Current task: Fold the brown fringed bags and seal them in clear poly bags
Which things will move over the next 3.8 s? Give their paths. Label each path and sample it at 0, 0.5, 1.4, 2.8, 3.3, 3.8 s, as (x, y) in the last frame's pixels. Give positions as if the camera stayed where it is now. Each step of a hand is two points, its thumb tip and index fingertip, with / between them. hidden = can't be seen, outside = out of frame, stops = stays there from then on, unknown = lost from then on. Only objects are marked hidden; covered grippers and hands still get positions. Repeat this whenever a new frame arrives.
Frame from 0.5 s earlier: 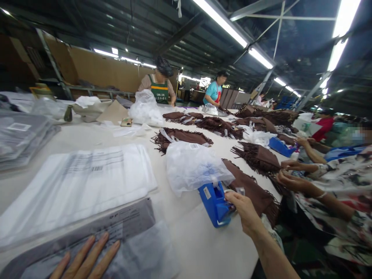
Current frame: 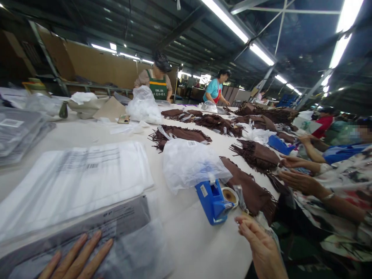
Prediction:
folded brown bag in clear poly bag: hidden hidden (114, 275) hidden hidden (136, 239)
right hand: (242, 224)/(237, 223) (224, 233)/(225, 238) (140, 218)/(144, 215) (227, 197)/(226, 201) (226, 226)/(227, 227) unknown

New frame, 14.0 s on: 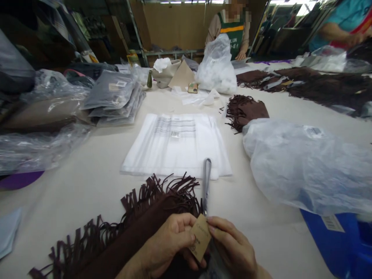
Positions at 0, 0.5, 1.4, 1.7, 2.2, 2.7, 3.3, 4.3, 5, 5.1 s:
brown cardboard barcode tag: (199, 237) (204, 222) (203, 224) (202, 223) (204, 233) (207, 244) (201, 239) (202, 217) stops
left hand: (203, 238)/(207, 235) (202, 221)/(203, 220) (199, 221)/(200, 219) (199, 219)/(200, 217) (200, 231)/(203, 219) (208, 246)/(203, 251) (199, 222)/(195, 223) (201, 214)/(201, 217) (199, 212)/(201, 217) (199, 212)/(201, 217)
right hand: (212, 232)/(206, 226) (212, 223)/(209, 223) (213, 227)/(205, 221) (213, 228)/(205, 221) (213, 229)/(206, 224) (210, 222)/(207, 215) (210, 234)/(207, 229) (210, 224)/(211, 228) stops

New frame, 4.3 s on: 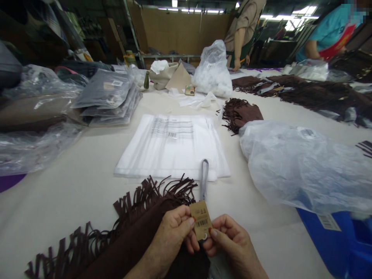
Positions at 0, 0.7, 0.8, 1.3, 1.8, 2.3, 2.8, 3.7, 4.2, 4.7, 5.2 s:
brown cardboard barcode tag: (201, 220) (200, 220) (200, 220) (200, 220) (199, 226) (210, 253) (209, 249) (209, 247) stops
left hand: (201, 217)/(200, 220) (198, 215)/(200, 220) (198, 215)/(200, 220) (199, 216)/(200, 220) (198, 214)/(198, 220) (206, 249)/(203, 254) (207, 248)/(201, 250) (208, 245)/(202, 249) stops
right hand: (209, 227)/(211, 231) (209, 227)/(210, 232) (209, 226)/(210, 231) (209, 229)/(210, 232) (209, 229)/(208, 232) (209, 224)/(206, 220) (219, 251)/(217, 242) (218, 247)/(216, 239) stops

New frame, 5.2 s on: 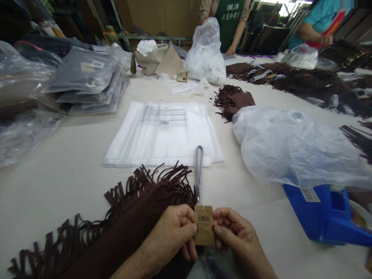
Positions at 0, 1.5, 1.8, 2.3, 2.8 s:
left hand: (203, 224)/(199, 228) (202, 225)/(199, 229) (202, 224)/(199, 228) (202, 226)/(200, 228) (170, 175)/(174, 175)
right hand: (213, 225)/(210, 220) (213, 224)/(210, 219) (213, 224)/(210, 219) (214, 226)/(210, 223) (199, 168)/(198, 166)

